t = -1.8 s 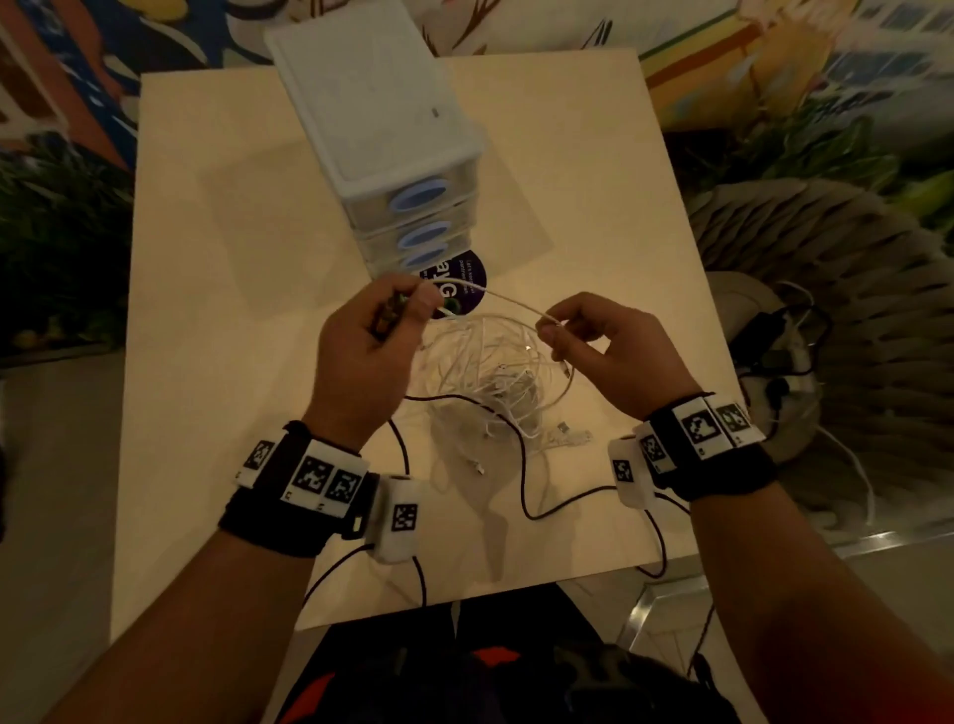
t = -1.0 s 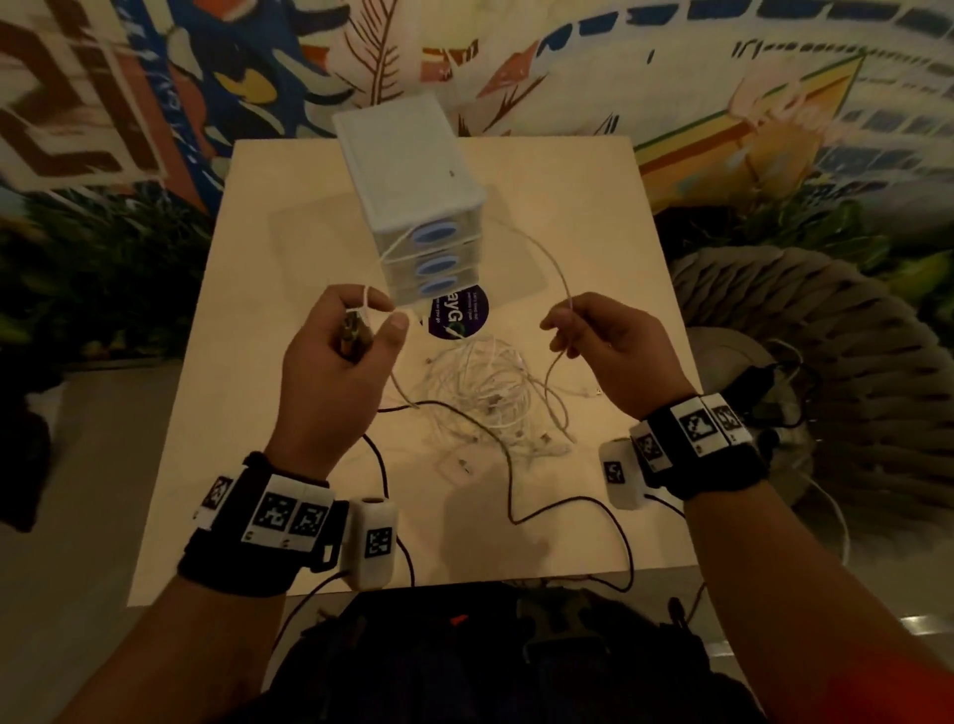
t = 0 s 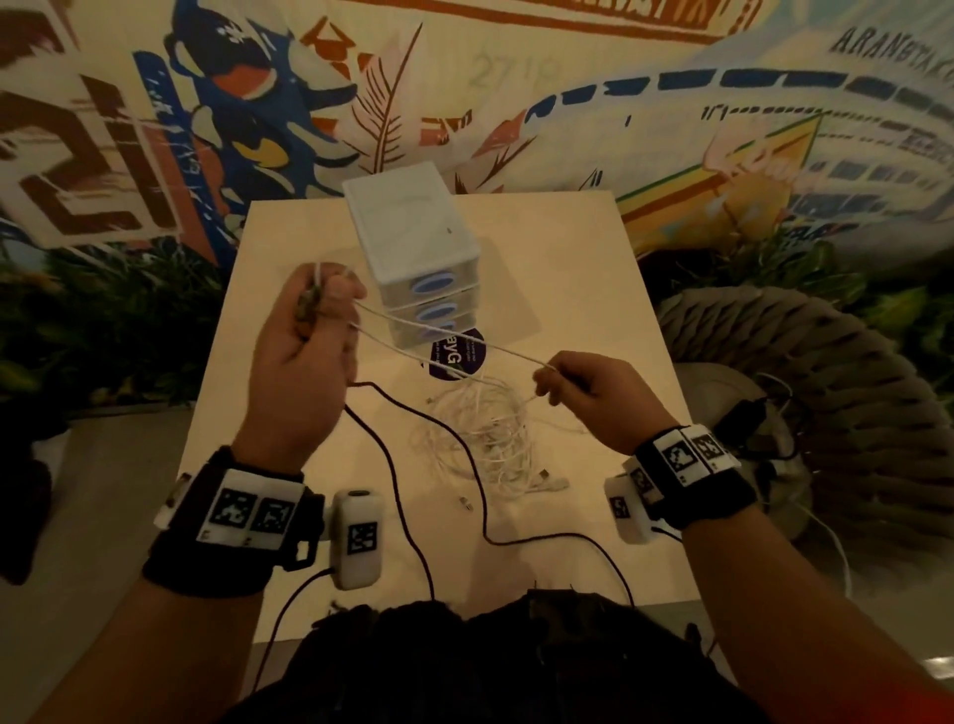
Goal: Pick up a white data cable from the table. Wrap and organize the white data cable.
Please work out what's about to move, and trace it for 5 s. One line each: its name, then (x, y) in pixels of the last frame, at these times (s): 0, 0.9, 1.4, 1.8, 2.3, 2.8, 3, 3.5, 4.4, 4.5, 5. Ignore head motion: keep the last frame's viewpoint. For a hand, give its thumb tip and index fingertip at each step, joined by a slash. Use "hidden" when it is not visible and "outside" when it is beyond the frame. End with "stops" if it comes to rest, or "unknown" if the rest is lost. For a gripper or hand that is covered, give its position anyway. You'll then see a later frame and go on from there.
black cable bunch: (465, 446) (458, 457) (505, 545) (430, 581) (424, 499) (392, 485) (412, 512) (429, 473) (418, 535) (445, 535) (502, 567)
white data cable: (455, 334) (467, 372) (662, 465) (620, 491) (416, 384) (449, 510) (379, 522) (410, 460) (415, 553) (437, 583) (501, 550)
left hand: (336, 275)/(362, 297) (283, 288)/(319, 306) (465, 472)/(479, 481) (494, 492)/(507, 491) (346, 297)/(387, 349) (194, 241)/(234, 305) (315, 263)/(337, 334) (349, 279)/(364, 328) (410, 371)/(383, 374) (472, 470)/(458, 442) (484, 571)/(431, 568)
right hand: (541, 370)/(540, 392) (614, 440)/(631, 468) (722, 397)/(737, 378) (599, 355)/(573, 381) (437, 418)/(436, 456) (625, 542)/(632, 556) (565, 588)/(571, 486) (409, 481)/(442, 521) (529, 620)/(549, 625) (520, 597)/(535, 595) (506, 594)/(524, 617)

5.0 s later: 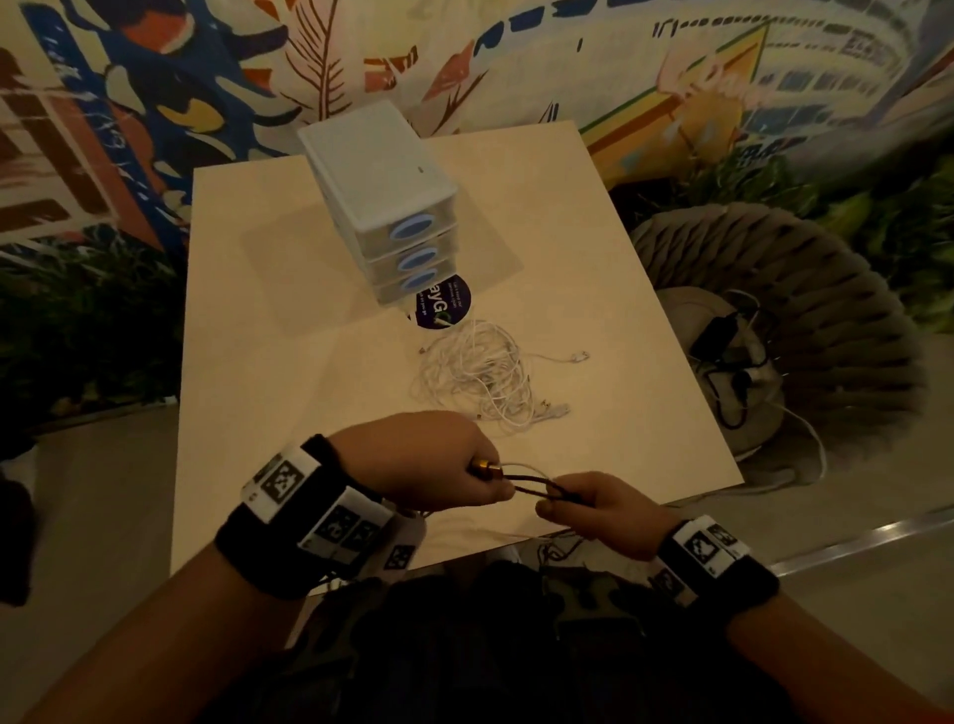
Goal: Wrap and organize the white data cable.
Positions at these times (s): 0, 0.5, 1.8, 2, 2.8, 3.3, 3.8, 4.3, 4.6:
black cable bunch: (528, 482) (504, 494) (478, 405) (457, 423) (526, 440) (502, 449) (517, 461) (523, 464) (525, 463)
white data cable: (525, 467) (505, 483) (467, 412) (446, 434) (482, 509) (430, 504) (518, 559) (499, 564) (497, 559)
left hand: (514, 485)/(464, 491) (467, 468)/(457, 452) (440, 252)/(442, 239) (338, 244)/(368, 249) (426, 335)/(451, 346) (427, 375)/(447, 388) (477, 410)/(486, 409) (498, 419)/(500, 413) (513, 414)/(509, 409)
right hand: (534, 508)/(552, 527) (558, 541)/(559, 554) (472, 454)/(506, 480) (532, 493)/(559, 515) (567, 403)/(568, 392) (555, 417)/(555, 423) (555, 411)/(545, 413) (572, 406)/(562, 412) (558, 388)/(556, 403)

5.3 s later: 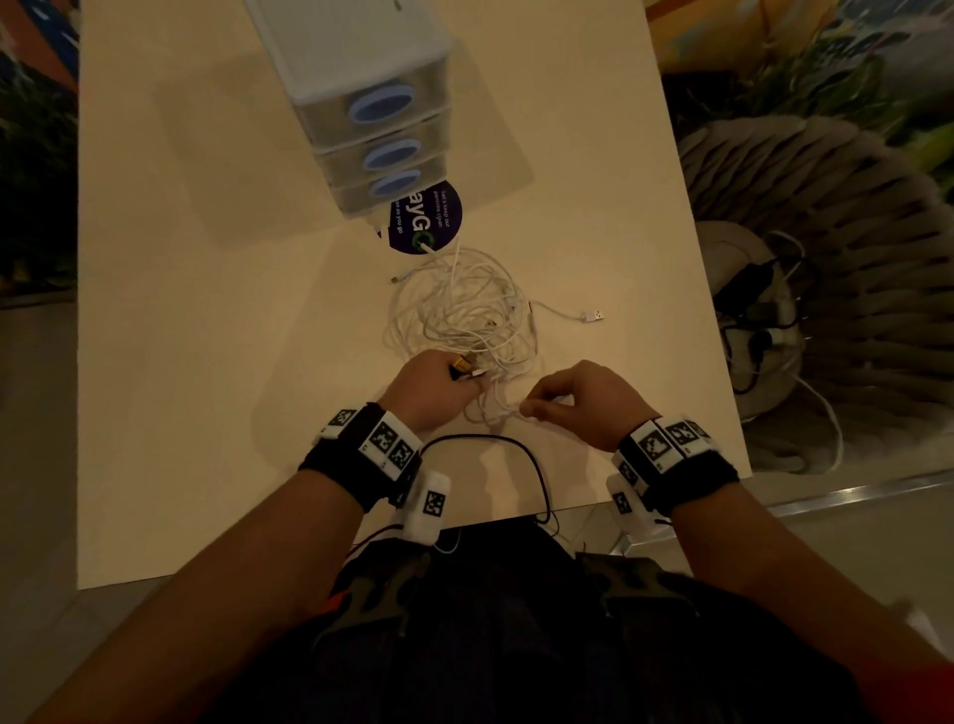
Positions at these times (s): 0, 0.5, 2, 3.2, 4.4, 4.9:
left hand: (495, 374)/(486, 389) (461, 346)/(468, 366) (490, 369)/(496, 381) (467, 345)/(462, 363) (467, 345)/(472, 335) (460, 346)/(481, 330)
right hand: (521, 403)/(529, 410) (533, 418)/(536, 416) (542, 351)/(527, 351) (485, 334)/(498, 348) (510, 343)/(488, 333) (519, 319)/(501, 327)

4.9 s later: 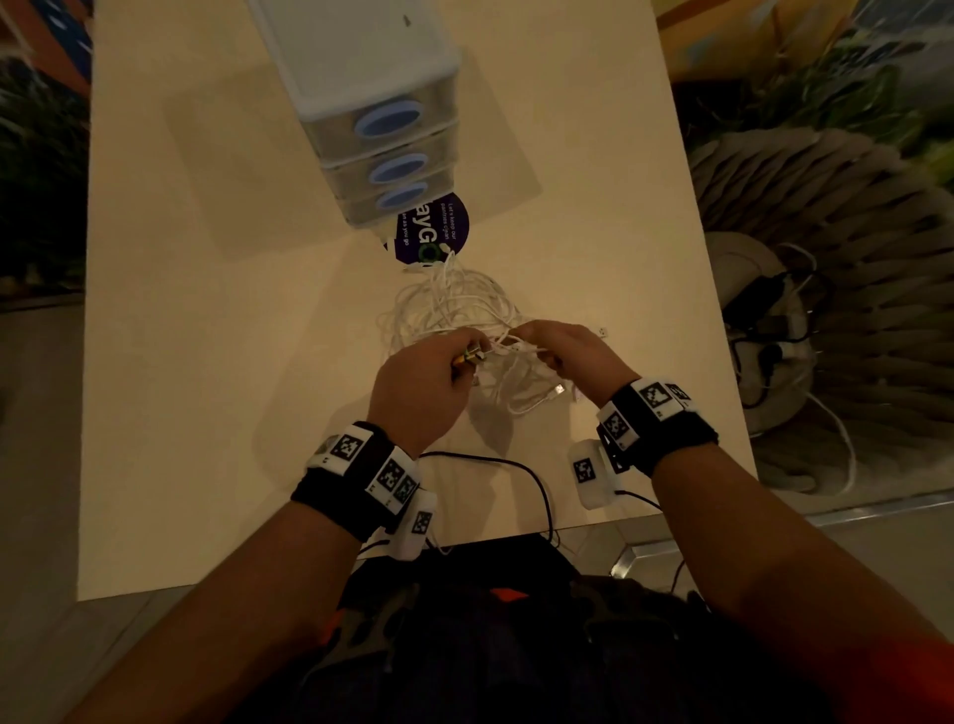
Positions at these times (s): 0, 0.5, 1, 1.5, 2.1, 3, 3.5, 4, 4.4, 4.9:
black cable bunch: (504, 461) (499, 460) (504, 462) (489, 448) (488, 434) (500, 433) (501, 433) (495, 424) (494, 411) (494, 424)
white data cable: hidden hidden hidden hidden (575, 328) (450, 316) (465, 308) (467, 319) (466, 306) (537, 277)
left hand: (464, 362)/(487, 345) (480, 360)/(477, 349) (489, 364)/(489, 360) (456, 325)/(451, 336) (404, 304)/(419, 309) (461, 313)/(463, 313) (484, 324)/(475, 339) (468, 300)/(466, 319) (436, 285)/(444, 309) (418, 333)/(406, 325)
right hand: (525, 334)/(506, 342) (537, 340)/(518, 339) (496, 335)/(500, 355) (519, 339)/(526, 260) (538, 289)/(529, 299) (560, 384)/(511, 367) (465, 294)/(462, 306) (477, 336)/(472, 343) (513, 318)/(508, 316) (602, 254)/(585, 258)

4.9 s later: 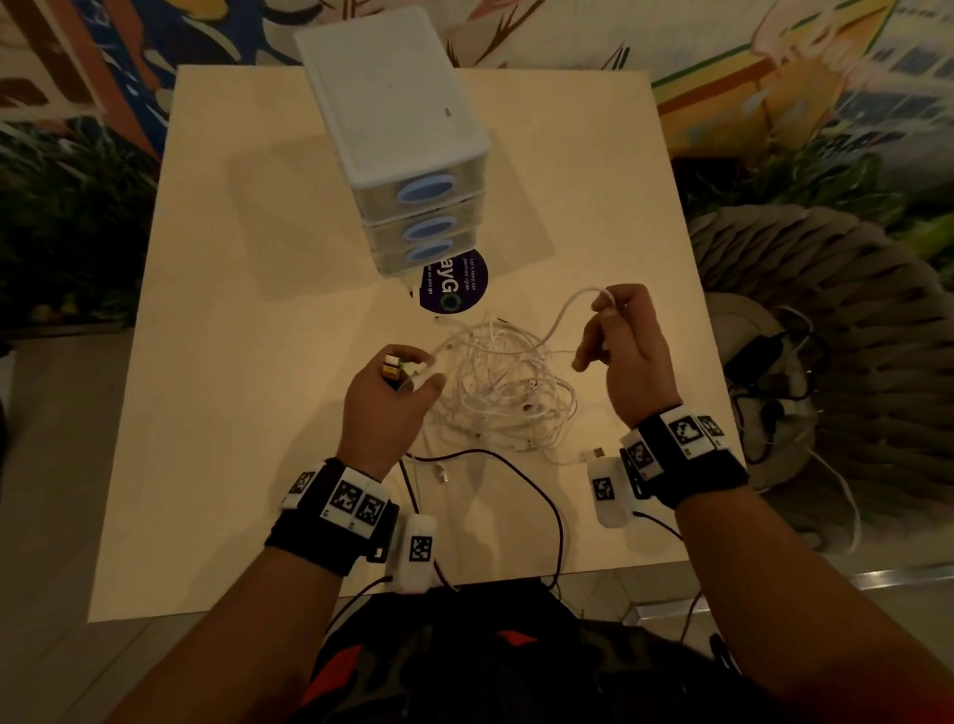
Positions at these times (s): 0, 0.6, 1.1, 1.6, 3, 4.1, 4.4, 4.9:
black cable bunch: (507, 463) (507, 456) (506, 445) (480, 444) (502, 452) (510, 447) (533, 444) (512, 423)
tangle of white cables: (499, 385) (499, 385) (489, 367) (488, 366) (502, 371) (535, 374) (552, 412) (514, 391)
white data cable: (552, 328) (530, 353) (469, 303) (423, 308) (418, 301) (464, 292) (517, 295) (458, 293)
left hand: (440, 374)/(430, 366) (492, 353)/(463, 300) (422, 316)/(458, 345) (383, 316)/(416, 322) (421, 321)/(439, 345) (506, 337)/(463, 359) (566, 365)/(502, 368) (457, 319)/(459, 337)
right hand: (611, 310)/(596, 313) (584, 325)/(586, 373) (491, 352)/(495, 308) (496, 302)/(496, 320) (537, 358)/(539, 352) (537, 301)/(528, 304) (511, 312)/(497, 304) (530, 328)/(534, 336)

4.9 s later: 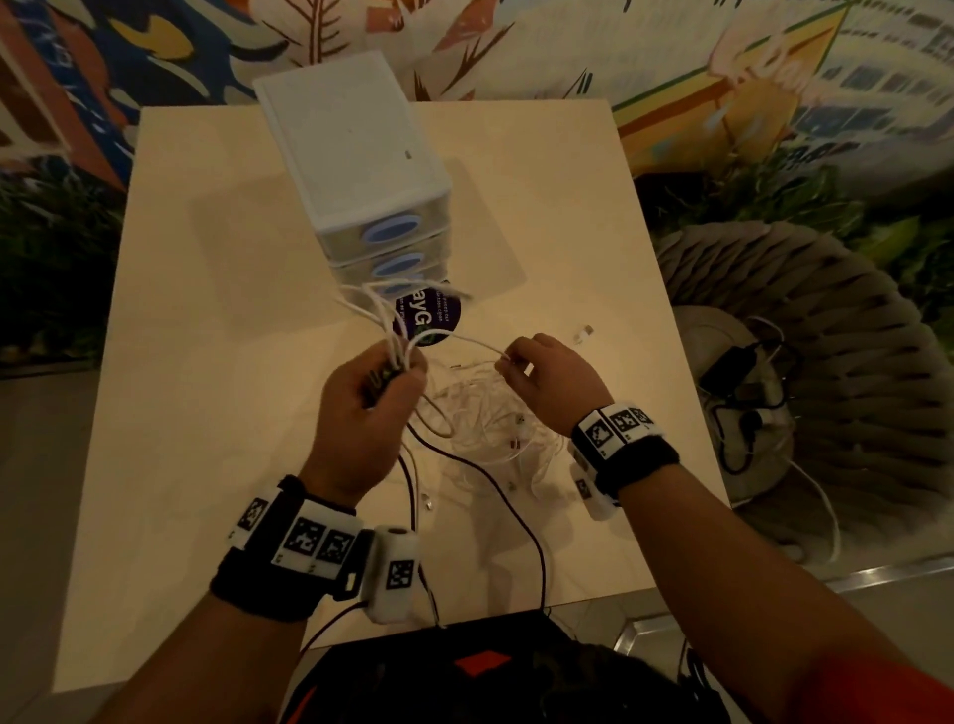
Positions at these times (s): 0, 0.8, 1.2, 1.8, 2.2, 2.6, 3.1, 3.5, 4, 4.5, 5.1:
black cable bunch: (480, 470) (446, 487) (450, 486) (464, 536) (496, 594) (416, 612) (457, 585) (461, 605) (477, 611) (475, 611) (420, 613)
white data cable: (414, 478) (381, 477) (381, 477) (380, 552) (390, 681) (322, 652) (334, 675) (335, 707) (348, 693) (336, 697) (325, 652)
white data cable: (425, 334) (402, 314) (421, 268) (454, 405) (420, 454) (384, 552) (449, 639) (430, 452) (486, 482) (490, 489) (527, 504)
left hand: (419, 368)/(423, 386) (324, 347)/(343, 365) (342, 351)/(359, 376) (395, 388)/(388, 431) (464, 524)/(437, 555) (363, 452)/(335, 517) (448, 496)/(416, 530) (446, 498)/(425, 535) (437, 534)/(450, 524) (415, 574)/(431, 562) (375, 533)/(382, 430)
right hand: (501, 361)/(507, 367) (523, 348)/(527, 350) (533, 326)/(532, 329) (553, 535)/(551, 533) (499, 514)/(490, 445) (510, 510)/(503, 503) (505, 555)/(487, 501) (432, 422)/(439, 433) (536, 439)/(523, 409) (628, 297)/(534, 303) (563, 321)/(524, 303)

